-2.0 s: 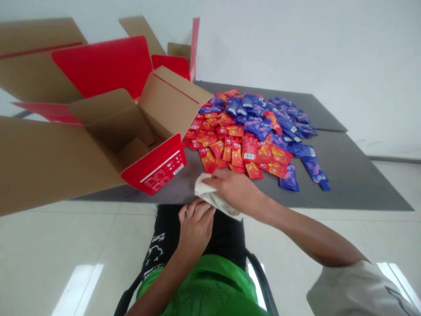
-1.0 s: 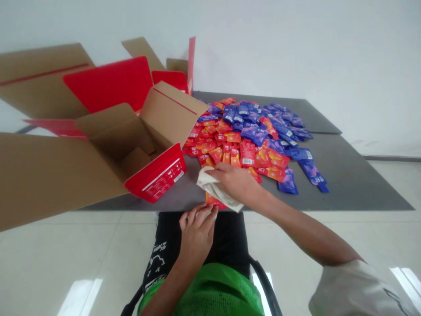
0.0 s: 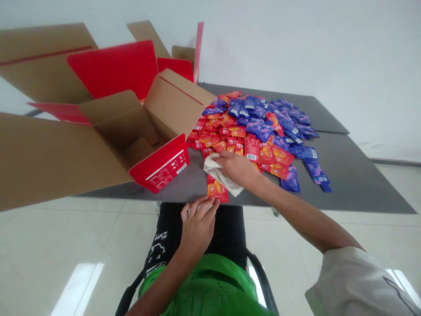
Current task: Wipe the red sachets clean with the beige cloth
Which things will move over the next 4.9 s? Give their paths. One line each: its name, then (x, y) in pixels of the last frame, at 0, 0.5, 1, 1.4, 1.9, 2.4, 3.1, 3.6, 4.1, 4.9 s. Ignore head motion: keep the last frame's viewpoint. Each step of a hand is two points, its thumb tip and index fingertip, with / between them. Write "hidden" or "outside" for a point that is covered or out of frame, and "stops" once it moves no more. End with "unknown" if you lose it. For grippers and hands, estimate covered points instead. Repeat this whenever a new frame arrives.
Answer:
beige cloth: (220, 174) (220, 172) (219, 171) (218, 199) (219, 185) (221, 172) (294, 206) (290, 217) (286, 222) (287, 217)
red sachet: (217, 189) (217, 187) (217, 187) (216, 190) (214, 194) (217, 187) (216, 175) (258, 182) (355, 198) (215, 179)
left hand: (214, 211)/(219, 201) (214, 211)/(220, 201) (214, 211)/(219, 201) (214, 212)/(219, 207) (214, 212)/(219, 204) (219, 209)/(220, 202) (220, 184)/(216, 182) (265, 174)/(254, 183) (357, 191)/(338, 199) (216, 173)/(213, 182)
right hand: (218, 167)/(212, 162) (218, 164)/(212, 160) (215, 164)/(210, 159) (217, 190)/(209, 185) (218, 177)/(211, 172) (216, 163)/(215, 159) (297, 192)/(286, 187) (291, 205)/(279, 201) (290, 206)/(284, 201) (286, 204)/(276, 199)

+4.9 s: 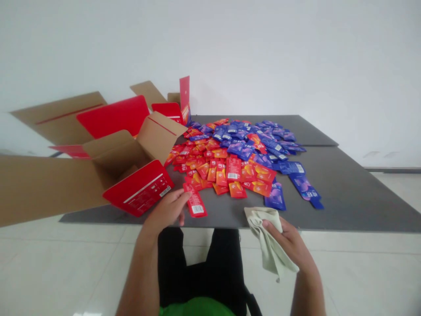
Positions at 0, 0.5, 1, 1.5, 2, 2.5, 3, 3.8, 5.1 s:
beige cloth: (268, 239) (270, 241) (271, 241) (270, 241) (269, 240) (270, 239) (270, 240) (270, 239) (237, 198)
red sachet: (195, 200) (187, 199) (186, 197) stops
red sachet: (234, 168) (234, 168) (234, 168) (234, 168) (234, 165) (235, 164) (234, 172) (223, 216) (207, 237)
left hand: (191, 194)/(190, 203) (184, 196)/(183, 206) (180, 194)/(179, 205) (187, 193)/(184, 192) (243, 177)/(237, 168) (239, 168)/(239, 167) (236, 173)/(232, 175) (227, 209)/(224, 199) (217, 224)/(205, 226)
right hand: (265, 223)/(258, 218) (264, 223)/(261, 223) (264, 224)/(262, 224) (264, 224)/(263, 227) (264, 223)/(260, 226) (265, 223)/(258, 223) (265, 225)/(259, 223) (264, 223)/(259, 224) (232, 185)/(238, 193)

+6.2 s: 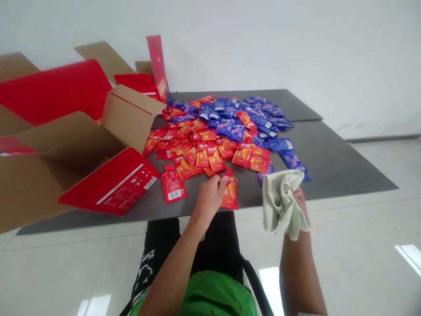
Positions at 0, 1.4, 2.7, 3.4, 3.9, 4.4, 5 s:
beige cloth: hidden (233, 191) (233, 188) (238, 181) stops
red sachet: (228, 190) (231, 203) (230, 199) (231, 193) stops
left hand: (225, 178)/(222, 189) (229, 214)/(235, 210) (226, 217)/(235, 210) stops

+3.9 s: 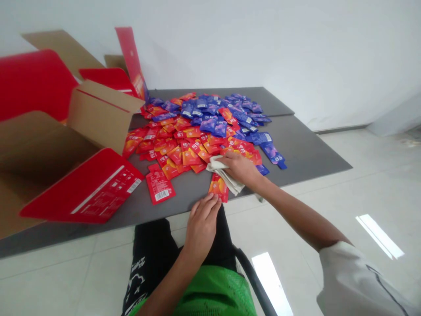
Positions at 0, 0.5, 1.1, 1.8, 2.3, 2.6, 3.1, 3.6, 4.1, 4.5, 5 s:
beige cloth: (224, 174) (224, 174) (225, 175) (219, 194) (220, 197) (228, 172) (228, 171) (226, 171) (227, 173) (221, 180) (221, 179)
red sachet: (219, 186) (219, 186) (219, 188) (221, 174) (221, 175) (220, 185) (219, 185) (219, 185) (219, 186) (218, 191) (218, 191)
right hand: (222, 169)/(216, 163) (221, 168)/(215, 163) (222, 172)/(215, 165) (218, 188)/(211, 182) (221, 191)/(211, 185) (227, 166)/(220, 160) (226, 168)/(219, 162) (224, 167)/(217, 160) (225, 167)/(218, 160) (220, 176)/(213, 170) (220, 177)/(213, 170)

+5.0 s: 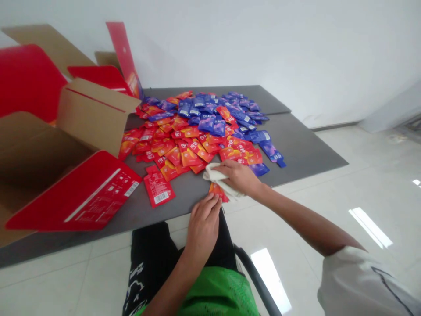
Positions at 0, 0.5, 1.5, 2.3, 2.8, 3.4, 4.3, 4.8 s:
beige cloth: (221, 179) (221, 180) (217, 188) (225, 174) (223, 177) (261, 195) (249, 199) (250, 200)
red sachet: (218, 191) (219, 193) hidden (220, 187) (219, 189) (226, 183) (216, 188) (220, 189)
left hand: (216, 211)/(224, 200) (217, 211)/(225, 200) (217, 211)/(224, 201) (216, 210)/(223, 199) (215, 208)/(223, 198) (225, 177)/(222, 175) (229, 179)/(224, 183) (217, 210)/(224, 210)
right hand: (220, 177)/(212, 170) (219, 179)/(212, 173) (218, 184)/(209, 177) (224, 168)/(217, 162) (220, 171)/(214, 165) (262, 187)/(259, 185) (250, 191)/(246, 184) (251, 190)/(248, 186)

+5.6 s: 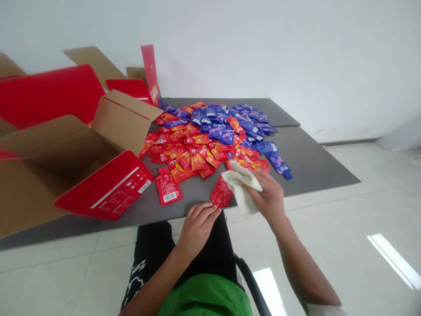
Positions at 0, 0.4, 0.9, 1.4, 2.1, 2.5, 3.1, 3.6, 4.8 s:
beige cloth: (242, 186) (234, 180) (233, 181) (231, 182) (220, 200) (222, 194) (220, 199) (223, 196) (232, 180)
red sachet: (222, 192) (222, 192) (221, 193) (221, 193) (226, 179) (215, 201) (224, 180) (216, 203) (219, 193)
right hand: (243, 185)/(240, 177) (234, 176)/(225, 169) (231, 180)/(225, 172) (229, 179)/(223, 171) (224, 193)/(215, 185) (227, 189)/(217, 180) (221, 195)/(214, 186) (224, 192)/(217, 183) (229, 178)/(223, 170)

